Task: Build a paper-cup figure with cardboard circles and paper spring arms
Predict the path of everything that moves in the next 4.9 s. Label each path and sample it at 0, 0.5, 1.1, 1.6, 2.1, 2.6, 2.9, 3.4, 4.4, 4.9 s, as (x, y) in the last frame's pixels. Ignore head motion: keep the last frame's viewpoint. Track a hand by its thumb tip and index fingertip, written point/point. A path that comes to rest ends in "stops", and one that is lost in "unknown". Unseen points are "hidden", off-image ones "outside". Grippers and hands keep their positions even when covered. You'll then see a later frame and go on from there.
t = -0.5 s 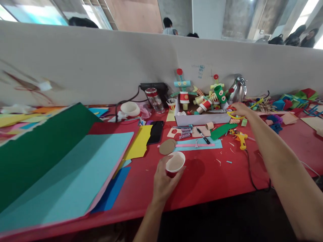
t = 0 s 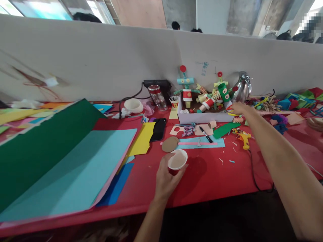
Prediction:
brown cardboard circle: (170, 144) (170, 144) (170, 144) (172, 142) (147, 145) (150, 154) stops
brown cardboard circle: hidden hidden hidden hidden (172, 143) (174, 141) (170, 141) (201, 162) stops
red and white joined paper cups: (177, 163) (182, 159) (197, 151) (204, 141) (204, 143) (221, 134) (199, 148) (215, 136) (175, 140) (168, 138)
left hand: (183, 163)/(175, 154) (189, 162)/(178, 148) (191, 157)/(180, 136) (177, 146)/(171, 136) (155, 143)/(148, 134) (176, 146)/(171, 135) (170, 142)/(169, 134) (201, 155)/(202, 156) (187, 144)/(173, 133) (181, 141)/(165, 131)
right hand: (228, 114)/(228, 110) (225, 111)/(224, 110) (193, 160)/(194, 139) (199, 147)/(207, 130) (200, 147)/(209, 128) (216, 136)/(230, 124) (194, 155)/(201, 136) (209, 138)/(219, 126) (189, 174)/(185, 152) (225, 138)/(226, 136)

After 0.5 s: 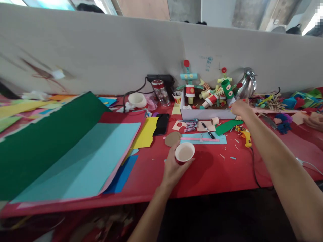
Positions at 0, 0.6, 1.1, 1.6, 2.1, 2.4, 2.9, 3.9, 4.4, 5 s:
brown cardboard circle: (173, 138) (173, 138) (174, 137) (150, 139) (153, 148) stops
brown cardboard circle: hidden hidden hidden (174, 138) (177, 136) (172, 136) (202, 158) stops
red and white joined paper cups: (184, 154) (198, 147) (206, 138) (206, 140) (223, 131) (201, 144) (217, 132) (178, 135) (171, 133) (172, 133)
left hand: (191, 157)/(180, 143) (193, 152)/(183, 132) (179, 142)/(174, 131) (158, 137)/(151, 129) (178, 141)/(173, 130) (172, 137)/(171, 129) (202, 151)/(203, 152) (189, 140)/(176, 128) (183, 136)/(168, 126) (183, 136)/(168, 127)
right hand: (228, 108)/(226, 107) (195, 155)/(196, 135) (201, 143)/(209, 126) (202, 143)/(211, 125) (219, 133)/(232, 121) (196, 151)/(203, 132) (211, 135)/(222, 123) (190, 168)/(187, 148) (227, 135)/(228, 133) unknown

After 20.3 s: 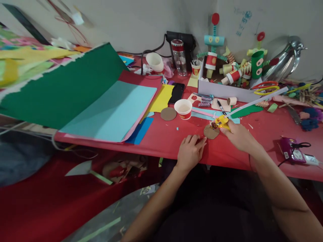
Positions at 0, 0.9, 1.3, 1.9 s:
yellow hot glue gun: (222, 122) (232, 120) stops
right hand: (222, 127)/(223, 125) (229, 126)/(229, 125) stops

